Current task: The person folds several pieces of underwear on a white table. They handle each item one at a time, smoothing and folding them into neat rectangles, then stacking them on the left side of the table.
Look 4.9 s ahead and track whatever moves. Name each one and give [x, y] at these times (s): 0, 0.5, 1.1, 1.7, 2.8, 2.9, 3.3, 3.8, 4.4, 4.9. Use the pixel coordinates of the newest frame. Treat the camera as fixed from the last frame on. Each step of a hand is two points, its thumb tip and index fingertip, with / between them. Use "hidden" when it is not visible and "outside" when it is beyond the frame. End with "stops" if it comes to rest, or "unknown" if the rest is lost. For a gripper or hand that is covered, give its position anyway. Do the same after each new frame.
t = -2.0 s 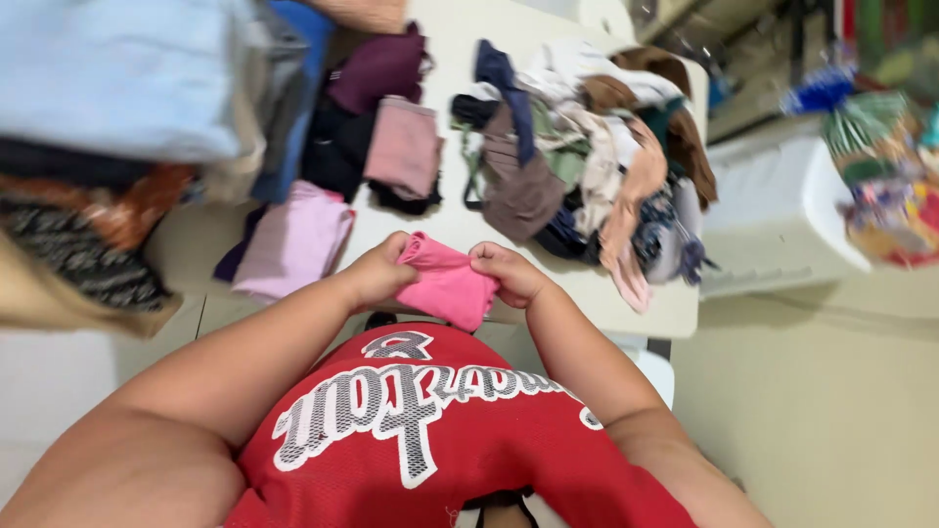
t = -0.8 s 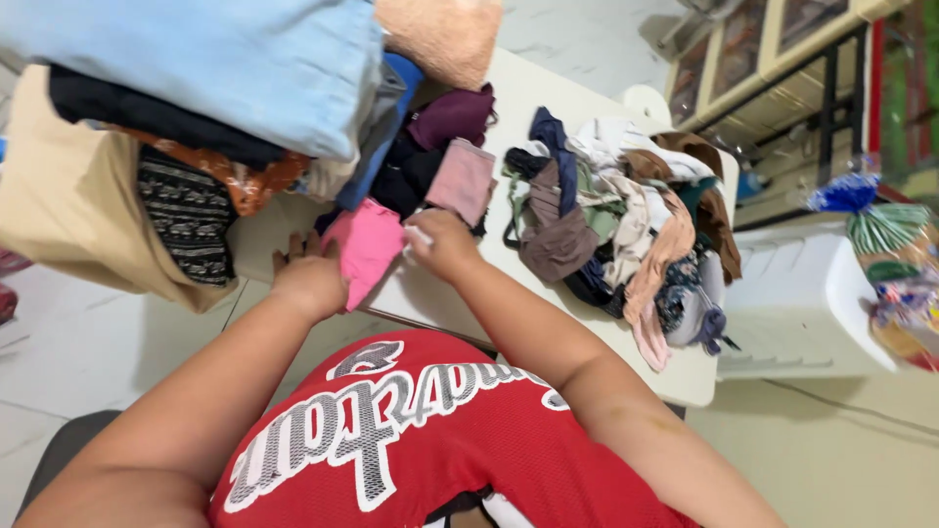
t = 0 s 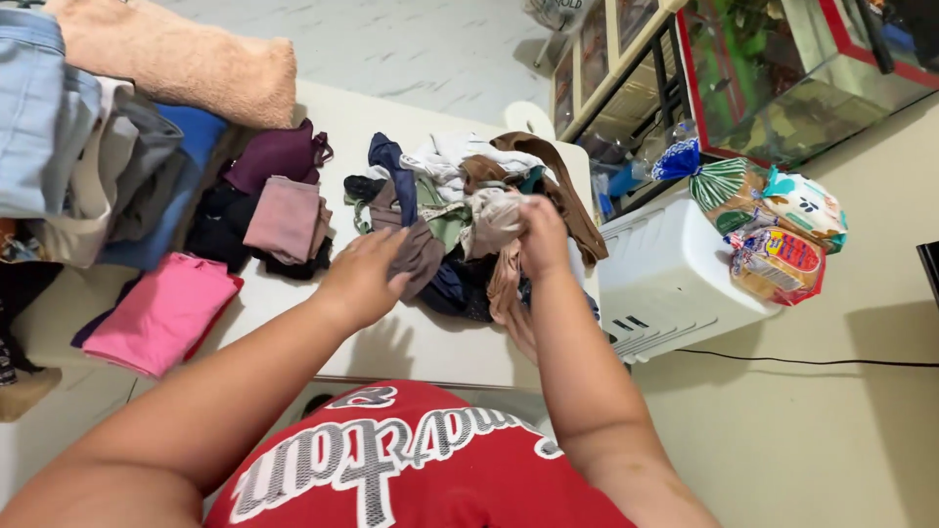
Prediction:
pale beige underwear: [494, 220] [520, 256] [526, 265] [480, 210] [420, 230] [398, 241] [411, 303] [289, 289] [347, 279] [370, 278]
left hand: [405, 277]/[403, 230] [493, 288]/[475, 271] [491, 266]/[490, 259] [298, 197]/[297, 190] [314, 147]/[350, 150] [319, 153]/[368, 169] [407, 222]/[439, 269] [136, 317]/[176, 315] [172, 230]/[171, 210] [172, 219]/[184, 213]
right hand: [521, 210]/[517, 203] [617, 187]/[611, 189] [561, 242]/[558, 195] [659, 199]/[646, 174] [586, 247]/[573, 236] [539, 273]/[526, 270] [441, 321]/[432, 319] [494, 306]/[470, 301] [542, 272]/[516, 258] [611, 287]/[601, 281]

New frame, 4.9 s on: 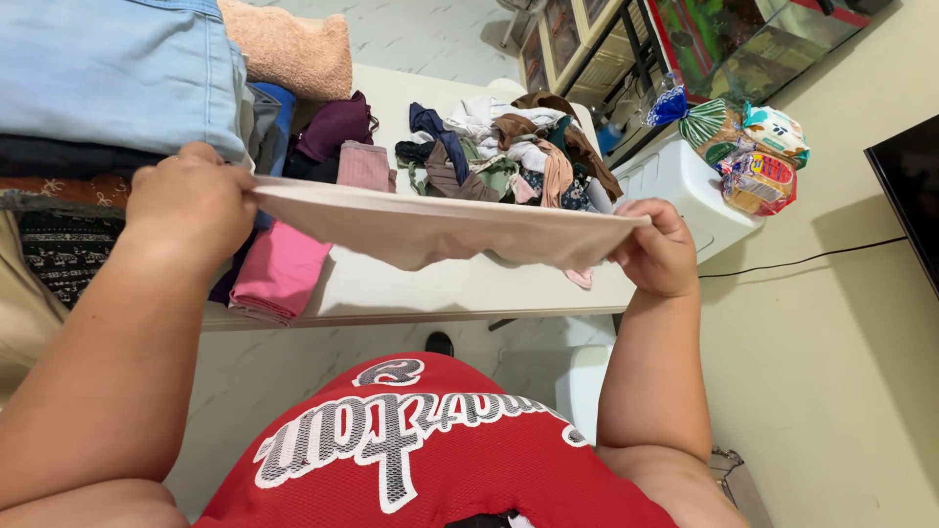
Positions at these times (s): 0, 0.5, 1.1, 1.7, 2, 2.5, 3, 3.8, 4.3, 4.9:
pale beige underwear: [440, 230] [450, 212] [400, 223] [508, 254] [470, 276] [431, 246] [454, 290] [522, 279] [501, 280] [480, 248]
left hand: [248, 197]/[250, 195] [223, 161]/[238, 182] [296, 107]/[284, 115] [513, 245]/[558, 172] [432, 186]/[447, 167] [317, 256]/[329, 249] [443, 228]/[446, 175] [514, 262]/[510, 249] [492, 259]/[497, 259] [384, 169]/[386, 192]
right hand: [640, 222]/[631, 218] [672, 193]/[666, 204] [492, 279]/[484, 283] [453, 302]/[474, 302] [454, 310]/[459, 303] [539, 260]/[536, 255] [512, 267]/[510, 253] [557, 258]/[547, 246] [537, 250]/[533, 252] [597, 268]/[587, 264]

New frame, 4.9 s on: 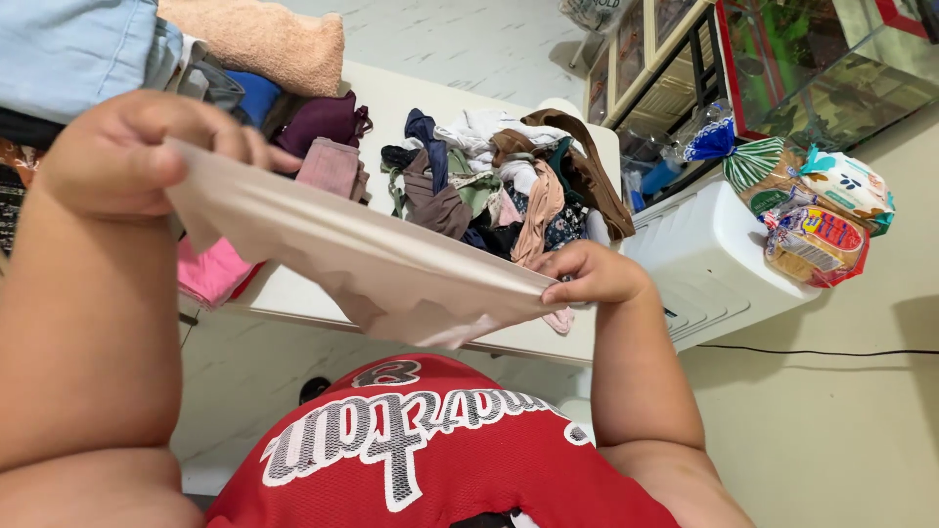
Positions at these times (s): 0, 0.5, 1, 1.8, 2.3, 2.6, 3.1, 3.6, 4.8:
pale beige underwear: [374, 264] [344, 275] [396, 265] [420, 268] [434, 260] [414, 224] [384, 278] [377, 285] [385, 251]
left hand: [178, 163]/[215, 189] [206, 185]/[190, 208] [290, 267]/[285, 273] [299, 256]/[301, 255] [275, 232]/[266, 238] [246, 186]/[222, 197] [217, 234]/[198, 253] [279, 227]/[275, 229] [302, 192]/[299, 188]
right hand: [547, 303]/[540, 297] [535, 314]/[528, 318] [561, 245]/[551, 236] [570, 239]/[560, 232] [594, 245]/[597, 242] [586, 223]/[599, 221] [549, 239]/[549, 235] [461, 243]/[466, 230] [374, 348]/[373, 320]

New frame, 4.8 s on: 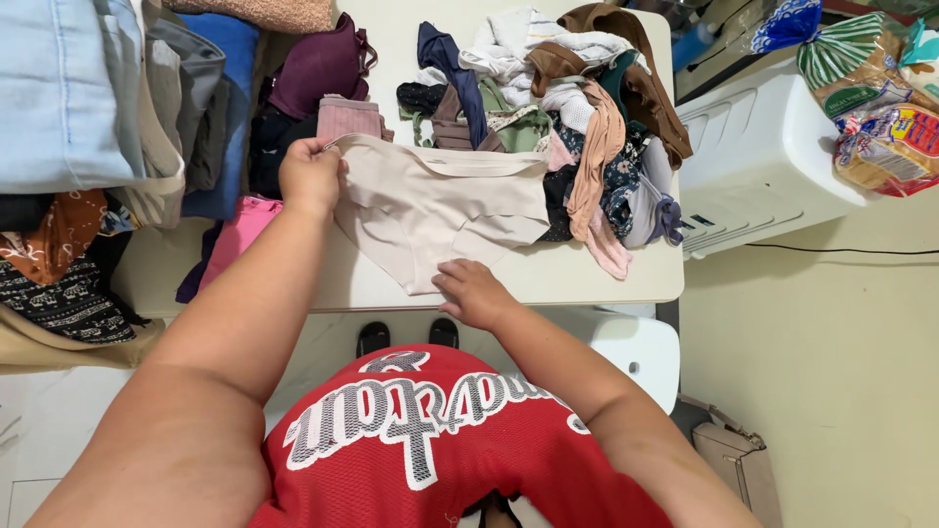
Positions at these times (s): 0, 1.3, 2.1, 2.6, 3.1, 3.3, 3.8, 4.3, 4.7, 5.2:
pale beige underwear: [437, 205] [425, 247] [421, 256] [418, 249] [433, 247] [432, 242] [408, 238] [367, 244] [392, 238] [413, 251]
left hand: [335, 148]/[330, 142] [394, 240]/[407, 235] [426, 249]/[422, 228] [395, 230]/[393, 225] [386, 230]/[390, 225] [405, 241]/[408, 237] [411, 235]/[414, 220] [404, 239]/[401, 216] [397, 244]/[392, 220] [368, 245]/[354, 217]
right hand: [440, 307]/[433, 280] [438, 270]/[440, 271] [428, 238]/[423, 240] [453, 215]/[444, 201] [495, 197]/[511, 186] [488, 221]/[511, 212] [461, 204]/[469, 199] [439, 222]/[446, 209] [439, 231]/[450, 226] [479, 256]/[494, 252]

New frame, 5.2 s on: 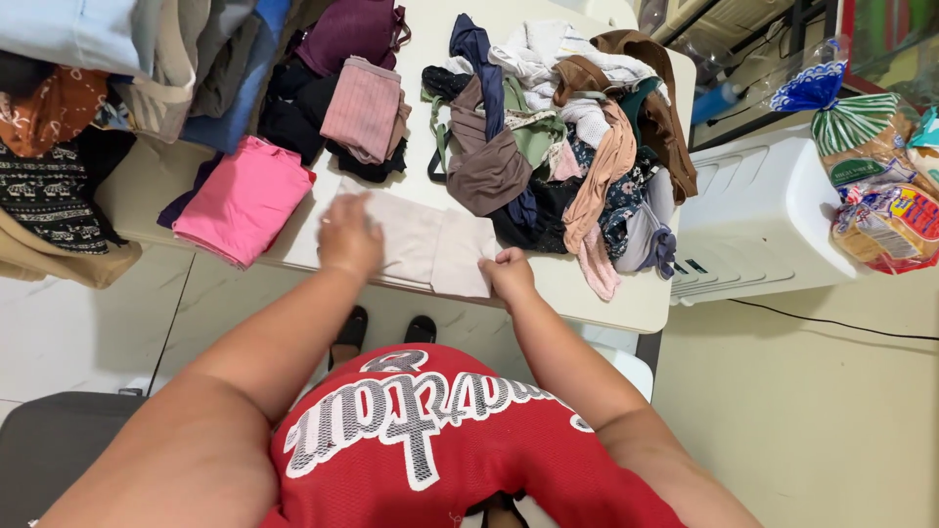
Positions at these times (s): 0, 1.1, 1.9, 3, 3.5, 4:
pale beige underwear: [418, 245] [426, 248] [422, 247] [421, 247] [438, 246] [466, 255]
left hand: [375, 229]/[368, 198] [425, 267]/[415, 247] [432, 277]/[419, 267] [400, 267]/[383, 259] [428, 262]/[413, 261] [459, 274]/[446, 252]
right hand: [481, 263]/[496, 262] [447, 244]/[451, 219] [432, 224]/[431, 191] [421, 263]/[431, 218] [442, 219]/[449, 192] [479, 243]/[487, 216]

